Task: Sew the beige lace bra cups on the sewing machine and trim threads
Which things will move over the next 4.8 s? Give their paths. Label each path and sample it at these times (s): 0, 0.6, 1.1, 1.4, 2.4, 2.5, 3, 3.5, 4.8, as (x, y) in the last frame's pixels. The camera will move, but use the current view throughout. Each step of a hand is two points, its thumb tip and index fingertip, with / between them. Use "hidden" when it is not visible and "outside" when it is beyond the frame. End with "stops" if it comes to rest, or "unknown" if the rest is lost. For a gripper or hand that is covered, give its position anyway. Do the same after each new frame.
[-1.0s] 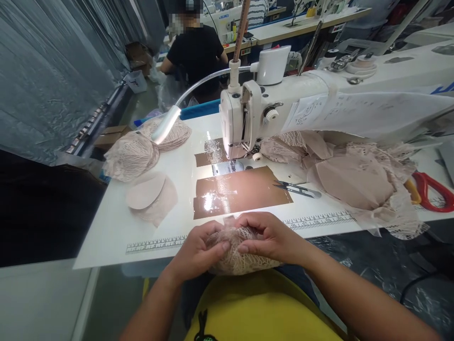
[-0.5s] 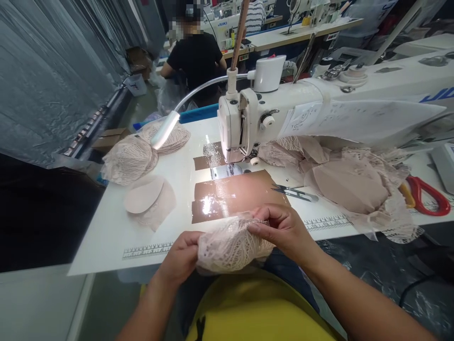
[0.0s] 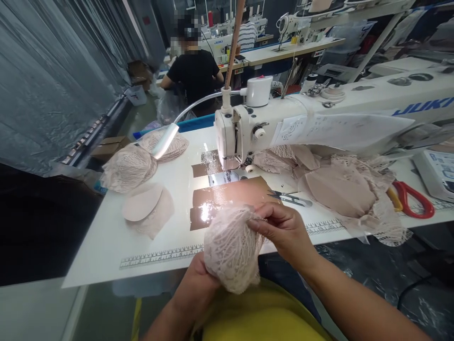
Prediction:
beige lace bra cup: (233, 248) (232, 250) (230, 240) (230, 226) (183, 179) (188, 169) (211, 189) (207, 185) (216, 213)
left hand: (236, 277)/(235, 272) (233, 251)/(230, 246) (228, 219)/(226, 225) (230, 216)/(228, 211) (181, 179)/(178, 185) (200, 180)/(197, 187) (236, 194)/(234, 204) (227, 185)/(230, 184) (224, 224)/(231, 213)
right hand: (250, 221)/(256, 224) (233, 237)/(234, 243) (232, 211)/(234, 216) (231, 202)/(232, 211) (249, 191)/(244, 192) (249, 188)/(242, 191) (242, 196)/(235, 200) (240, 189)/(232, 187) (239, 191)/(230, 192)

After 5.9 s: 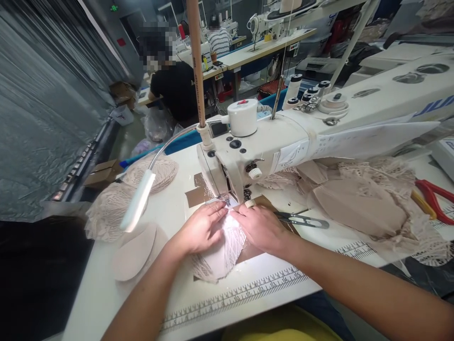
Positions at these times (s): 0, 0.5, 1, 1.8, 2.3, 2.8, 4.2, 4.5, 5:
beige lace bra cup: (219, 244) (206, 238) (207, 240) (204, 235) (204, 234) (204, 235) (196, 207) (196, 208) (213, 237)
left hand: (220, 232)/(229, 210) (227, 234)/(226, 239) (217, 233)/(216, 239) (224, 243)/(233, 237) (231, 244)/(237, 236) (222, 240)/(233, 224) (219, 214)/(227, 214) (219, 211)/(227, 209) (222, 224)/(220, 223)
right hand: (241, 219)/(234, 217) (248, 221)/(237, 223) (259, 244)/(244, 243) (259, 244)/(243, 244) (256, 239)/(241, 237) (261, 241)/(243, 237) (243, 215)/(229, 209) (243, 215)/(230, 211) (243, 210)/(234, 212)

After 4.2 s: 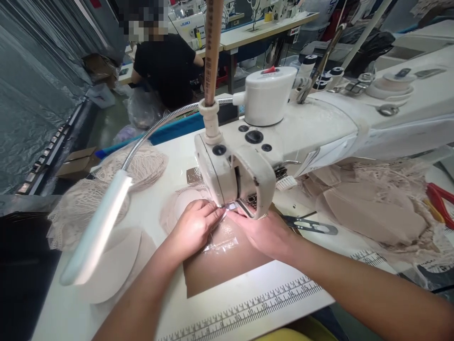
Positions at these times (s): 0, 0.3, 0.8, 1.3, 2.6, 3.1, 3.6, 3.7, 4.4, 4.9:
beige lace bra cup: (189, 210) (189, 211) (209, 246) (218, 256) (206, 233) (202, 222) (200, 218) (199, 218) (199, 216) (197, 214)
left hand: (216, 218)/(225, 217) (217, 214)/(224, 212) (220, 231)/(217, 228) (225, 239)/(217, 242) (221, 232)/(229, 218) (219, 228)/(228, 214) (222, 231)/(227, 217) (224, 236)/(229, 219) (224, 234)/(231, 219) (224, 230)/(230, 216)
right hand: (244, 219)/(227, 211) (244, 219)/(228, 214) (244, 213)/(234, 215) (247, 219)/(237, 222) (246, 219)/(231, 216) (244, 220)/(232, 219) (245, 215)/(234, 214) (244, 215)/(233, 212) (244, 222)/(232, 220) (246, 226)/(235, 226)

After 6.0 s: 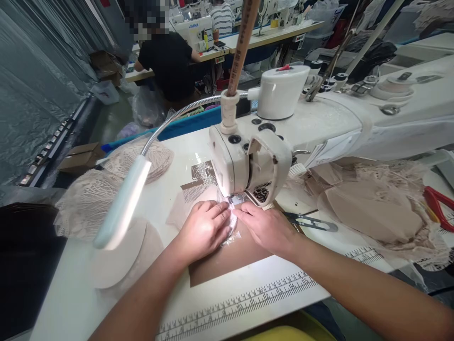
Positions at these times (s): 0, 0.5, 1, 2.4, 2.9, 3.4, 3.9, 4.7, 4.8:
beige lace bra cup: (200, 208) (199, 207) (193, 200) (175, 195) stops
beige lace bra cup: (126, 256) (126, 256) (126, 256) (221, 322) (233, 254) (235, 253) (226, 245) (211, 236) (211, 236)
left hand: (231, 227)/(233, 214) (230, 227)/(235, 221) (220, 213)/(225, 203) (204, 283)/(204, 242) (215, 213)/(218, 211) (232, 235)/(233, 216) (227, 229)/(230, 206) (227, 226)/(230, 217) (227, 227)/(229, 217)
right hand: (248, 217)/(235, 212) (249, 221)/(238, 220) (247, 216)/(232, 211) (247, 218)/(237, 217) (245, 228)/(253, 240) (246, 219)/(237, 216) (244, 215)/(237, 211) (249, 216)/(237, 218) (249, 216)/(237, 218)

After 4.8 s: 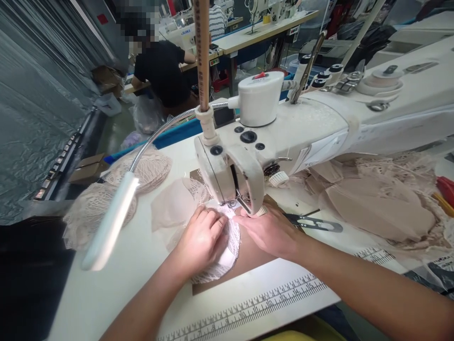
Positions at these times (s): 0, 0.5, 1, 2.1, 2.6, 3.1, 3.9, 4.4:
beige lace bra cup: (210, 242) (207, 240) (208, 238) (206, 225) (205, 218) (208, 223) (206, 223) (207, 228)
left hand: (225, 233)/(228, 222) (225, 230)/(229, 220) (228, 232)/(235, 219) (225, 225)/(228, 219) (223, 235)/(226, 213) (215, 225)/(209, 236) (223, 237)/(233, 224) (216, 219)/(208, 232)
right hand: (248, 221)/(237, 222) (246, 215)/(232, 213) (247, 220)/(234, 219) (245, 216)/(237, 220) (246, 217)/(236, 218) (245, 224)/(232, 225) (252, 226)/(236, 225) (245, 229)/(230, 230)

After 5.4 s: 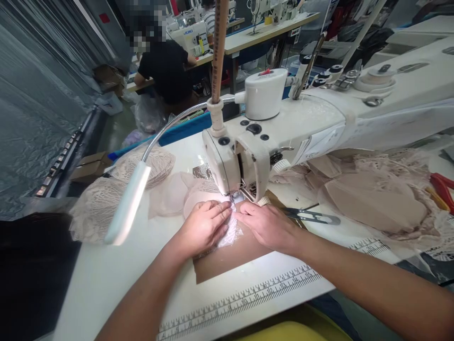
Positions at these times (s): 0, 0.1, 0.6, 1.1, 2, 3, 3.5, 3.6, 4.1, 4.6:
beige lace bra cup: (211, 216) (210, 216) (210, 215) (209, 214) (210, 212) (210, 212) (209, 213) (208, 212) (203, 207) (202, 208)
left hand: (228, 226)/(235, 212) (228, 227)/(235, 212) (231, 228)/(234, 210) (228, 226)/(232, 209) (225, 232)/(237, 226) (228, 225)/(234, 212) (225, 220)/(232, 207) (225, 219)/(233, 208) (222, 213)/(230, 204) (220, 215)/(222, 204)
right hand: (252, 218)/(239, 219) (253, 219)/(239, 220) (251, 219)/(238, 218) (251, 217)/(237, 215) (251, 229)/(244, 233) (253, 229)/(247, 233) (252, 221)/(244, 223) (252, 218)/(242, 219) (252, 213)/(235, 207) (249, 211)/(237, 208)

